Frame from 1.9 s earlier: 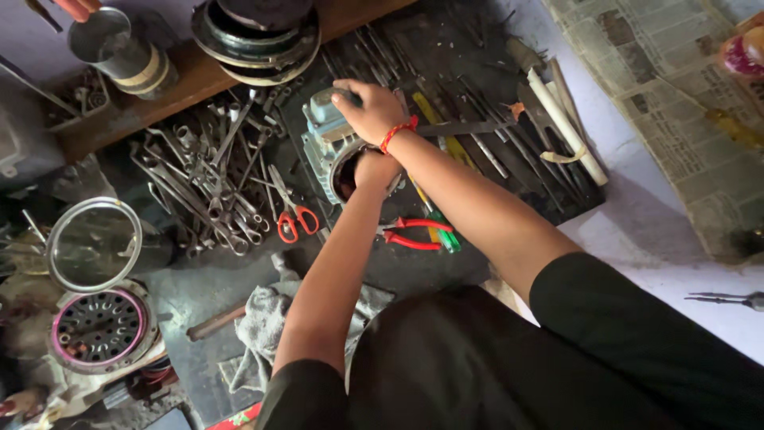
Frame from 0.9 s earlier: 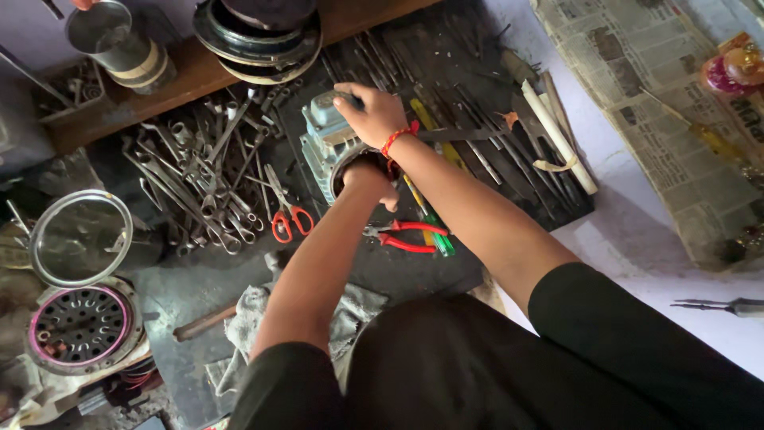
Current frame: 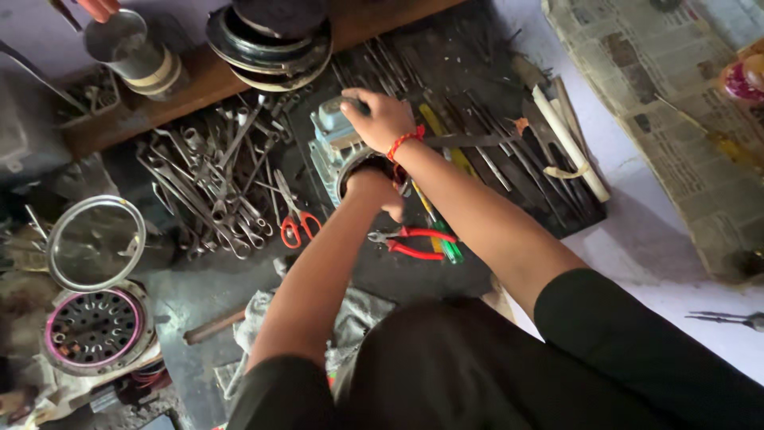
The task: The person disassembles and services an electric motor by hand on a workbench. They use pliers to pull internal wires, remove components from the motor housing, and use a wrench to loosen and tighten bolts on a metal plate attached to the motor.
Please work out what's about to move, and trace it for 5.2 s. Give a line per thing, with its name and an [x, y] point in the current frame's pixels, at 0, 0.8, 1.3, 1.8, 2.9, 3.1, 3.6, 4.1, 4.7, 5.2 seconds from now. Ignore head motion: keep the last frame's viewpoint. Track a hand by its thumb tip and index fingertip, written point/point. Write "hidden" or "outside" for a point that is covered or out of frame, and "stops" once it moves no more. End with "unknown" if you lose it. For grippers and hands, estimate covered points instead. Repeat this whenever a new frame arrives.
left hand: [394, 224]/[386, 199] [393, 234]/[382, 217] [380, 212]/[380, 188] [370, 193]/[373, 181] [382, 214]/[375, 176] [409, 224]/[388, 191] [395, 225]/[378, 189] [424, 200]/[387, 178] [365, 175]/[369, 161] [321, 184]/[352, 159]

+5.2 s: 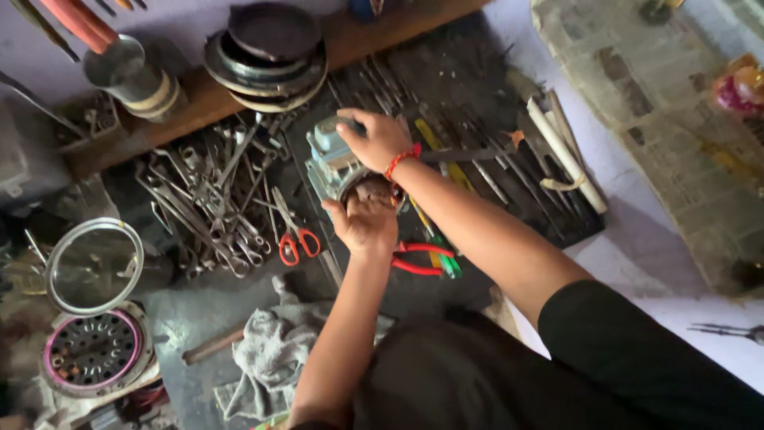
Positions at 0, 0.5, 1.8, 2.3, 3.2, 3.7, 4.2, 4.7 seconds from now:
light blue electric motor housing: [346, 167] [349, 166] [360, 183] [366, 185] [375, 197] [368, 184] [368, 187] [362, 173]
curled brown sandpaper piece: [374, 191] [376, 187] [358, 98] [406, 97] [413, 128] [387, 121] [397, 126] [383, 110]
left hand: [326, 203]/[357, 178] [377, 184]/[372, 172] [341, 96]/[342, 91] [370, 128]/[355, 120] [378, 154]/[368, 138] [377, 149]/[356, 135] [378, 164]/[354, 127] [365, 153]/[340, 129]
right hand: [338, 129]/[340, 115] [342, 127]/[344, 112] [361, 127]/[370, 119] [405, 121]/[398, 123] [404, 155]/[401, 137] [393, 146]/[392, 140] [390, 152]/[385, 132] [390, 136]/[390, 125]

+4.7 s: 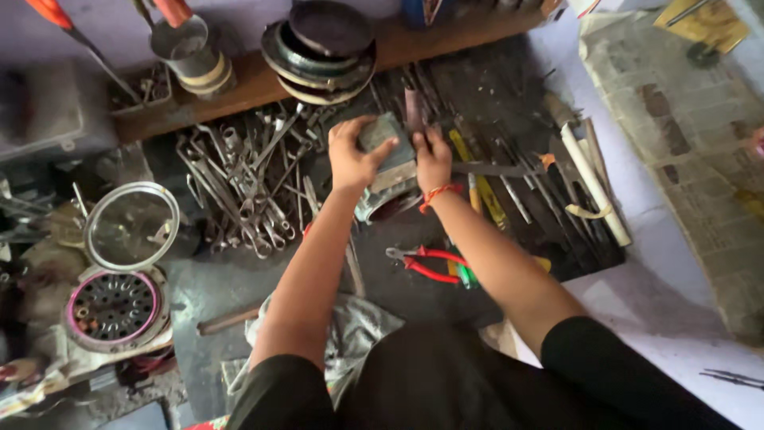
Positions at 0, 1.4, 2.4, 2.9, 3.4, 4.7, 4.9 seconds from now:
light blue electric motor housing: [387, 170] [383, 166] [373, 161] [375, 158] [377, 159] [393, 165] [390, 168]
curled brown sandpaper piece: [414, 113] [391, 91] [395, 94] [399, 90] [400, 92] [444, 125] [444, 125]
silver ring wrench: hidden hidden hidden [34, 203] [42, 203] [423, 146] [421, 153]
left hand: [393, 149]/[373, 124] [381, 128]/[374, 106] [58, 224]/[36, 227] [49, 218]/[29, 222] [78, 212]/[71, 217] [400, 108]/[390, 103] [399, 112]/[383, 106]
right hand: [418, 139]/[419, 129] [399, 112]/[394, 108] [400, 116]/[403, 112] [404, 115]/[404, 108] [403, 116]/[406, 111] [426, 144]/[435, 157] [424, 151]/[432, 171]

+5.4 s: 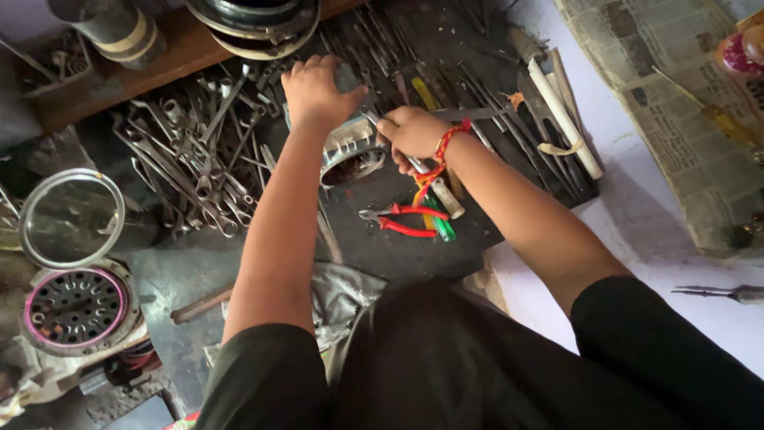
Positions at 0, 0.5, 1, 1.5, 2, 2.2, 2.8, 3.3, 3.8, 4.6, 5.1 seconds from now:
silver ring wrench: [396, 145] [399, 142] [389, 103] [401, 76] [353, 64] [356, 64] [340, 66] [405, 74] [415, 101] [415, 98] [401, 78]
left hand: [363, 95]/[337, 66] [369, 97]/[339, 62] [368, 91]/[339, 63] [339, 81]/[331, 62] [333, 77]/[329, 62] [323, 78]/[323, 64] [317, 72]/[317, 70] [329, 66]/[320, 75] stops
right hand: [380, 126]/[384, 147] [385, 119]/[388, 140] [394, 103]/[398, 104] [371, 119]/[390, 86] [345, 56]/[339, 53] [340, 59]/[339, 32] [361, 72]/[321, 59] [402, 67]/[402, 52] [425, 92]/[417, 81] [419, 95]/[412, 89] [407, 72]/[399, 71]

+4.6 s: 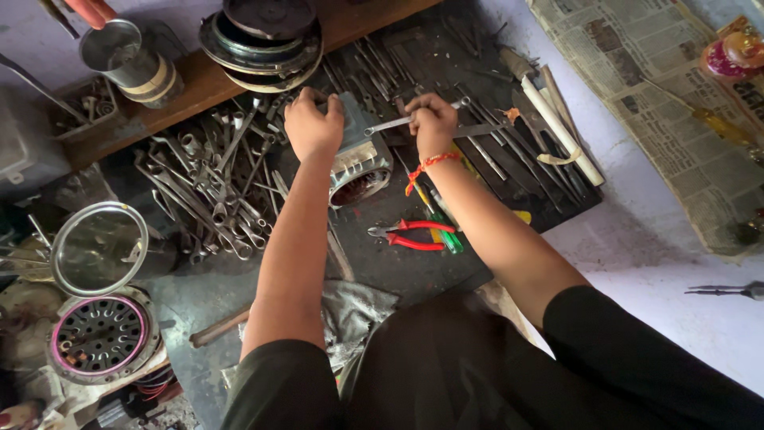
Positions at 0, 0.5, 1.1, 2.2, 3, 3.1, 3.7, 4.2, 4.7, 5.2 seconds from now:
silver ring wrench: [414, 117] [400, 100] [386, 91] [359, 85] [379, 88] [378, 86] [368, 85] [392, 77] [399, 109] hidden
left hand: [333, 97]/[323, 103] [331, 96]/[323, 102] [332, 97]/[323, 103] [332, 98]/[324, 103] [330, 97]/[323, 102] [331, 97]/[323, 102] [355, 116]/[352, 103] [355, 130]/[359, 114] [365, 134]/[367, 116] [337, 102]/[341, 94]
right hand: [418, 114]/[410, 109] [405, 94]/[397, 93] [386, 81]/[378, 83] [353, 83]/[346, 89] [378, 82]/[371, 70] [378, 83]/[372, 71] [367, 94]/[366, 82] [388, 87]/[389, 77] [389, 115]/[395, 106] [352, 128]/[370, 120]

